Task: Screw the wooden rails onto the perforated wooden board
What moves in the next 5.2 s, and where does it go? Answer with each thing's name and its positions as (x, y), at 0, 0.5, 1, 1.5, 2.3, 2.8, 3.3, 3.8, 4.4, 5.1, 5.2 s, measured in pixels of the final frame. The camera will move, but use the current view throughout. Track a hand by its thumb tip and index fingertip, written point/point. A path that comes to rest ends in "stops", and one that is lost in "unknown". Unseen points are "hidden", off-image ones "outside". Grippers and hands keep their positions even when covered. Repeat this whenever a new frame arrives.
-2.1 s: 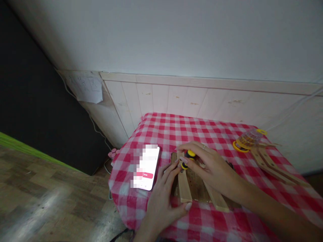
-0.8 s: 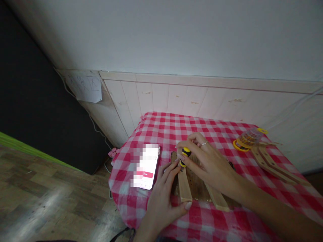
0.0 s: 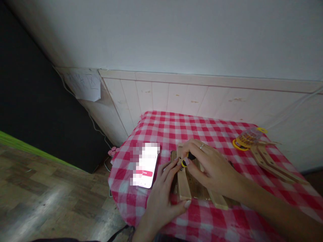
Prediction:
yellow and black screwdriver: (185, 161) (187, 156) (186, 157) (186, 156) (187, 157) (204, 155) (186, 159) (188, 157) (192, 153) (187, 157) (187, 156)
right hand: (187, 157)/(183, 161) (183, 151)/(175, 145) (187, 154)/(178, 149) (184, 152)/(181, 152) (186, 151)/(178, 150) (204, 148)/(192, 147) (178, 165)/(181, 162) (181, 162)/(179, 169) (193, 152)/(185, 147) (192, 156)/(181, 152) (191, 154)/(180, 152)

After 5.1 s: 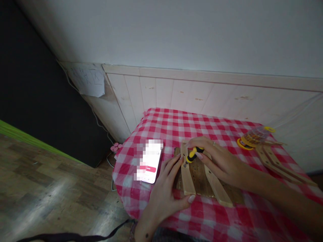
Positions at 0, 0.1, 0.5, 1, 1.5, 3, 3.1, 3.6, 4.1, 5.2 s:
yellow and black screwdriver: (193, 154) (192, 153) (194, 152) (194, 153) (193, 153) (192, 152) (192, 153) (201, 149) hidden hidden
right hand: (197, 153)/(186, 149) (197, 151)/(186, 149) (191, 145)/(185, 144) (188, 148)/(184, 146) (191, 146)/(186, 148) (193, 152)/(182, 135) (196, 152)/(184, 140) (205, 144)/(194, 140) (188, 158)/(181, 160) (187, 162)/(184, 162)

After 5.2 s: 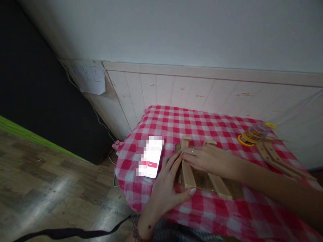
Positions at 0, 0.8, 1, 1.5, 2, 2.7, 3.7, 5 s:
yellow and black screwdriver: hidden (220, 149) (219, 150) (218, 153) (220, 152) hidden (198, 146) (192, 146)
left hand: (195, 188)/(185, 155) (197, 189)/(182, 154) (197, 189)/(183, 154) (195, 188)/(183, 154) (197, 190)/(182, 154) (197, 190)/(178, 152) (195, 187)/(187, 155) (196, 187)/(186, 155)

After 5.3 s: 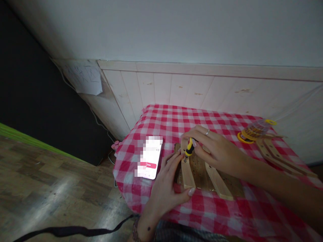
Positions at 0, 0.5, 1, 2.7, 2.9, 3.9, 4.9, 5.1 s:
yellow and black screwdriver: (190, 147) (191, 145) (194, 146) (209, 144) (209, 142) (211, 144) (196, 147) (195, 147)
left hand: (195, 187)/(185, 154) (195, 187)/(185, 154) (195, 188)/(185, 154) (196, 188)/(179, 151) (196, 188)/(178, 151) (195, 187)/(177, 151) (195, 187)/(184, 153) (195, 187)/(184, 153)
right hand: (193, 141)/(183, 142) (187, 138)/(187, 137) (197, 145)/(185, 139) (186, 154)/(186, 162) (190, 155)/(189, 161) (189, 155)/(185, 162) (193, 145)/(189, 143) (193, 145)/(190, 145)

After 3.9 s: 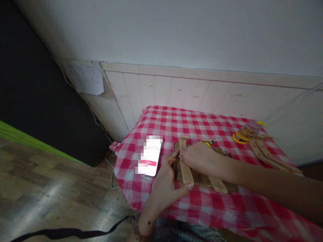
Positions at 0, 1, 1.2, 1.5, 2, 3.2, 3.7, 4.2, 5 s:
yellow and black screwdriver: (208, 143) (195, 144) (194, 144) (194, 144) (195, 143) (188, 146) (189, 146) (189, 149) (189, 150)
left hand: (194, 183)/(177, 150) (194, 183)/(183, 151) stops
right hand: (188, 154)/(184, 161) (193, 142)/(188, 141) (192, 142)/(189, 143) (192, 141)/(189, 141) (195, 139)/(191, 139) (189, 143)/(184, 146) (187, 136)/(182, 136) (186, 146)/(182, 148) (187, 143)/(182, 147)

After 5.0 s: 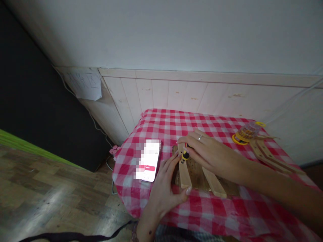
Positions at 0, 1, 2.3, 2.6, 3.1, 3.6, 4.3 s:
yellow and black screwdriver: (186, 154) (189, 153) (187, 150) (187, 151) (190, 149) (189, 150) (188, 150)
right hand: (184, 147)/(180, 151) (191, 151)/(181, 148) (188, 150)/(183, 149) (180, 145)/(181, 151) (188, 143)/(182, 141) (191, 147)/(180, 146) (185, 151)/(182, 147)

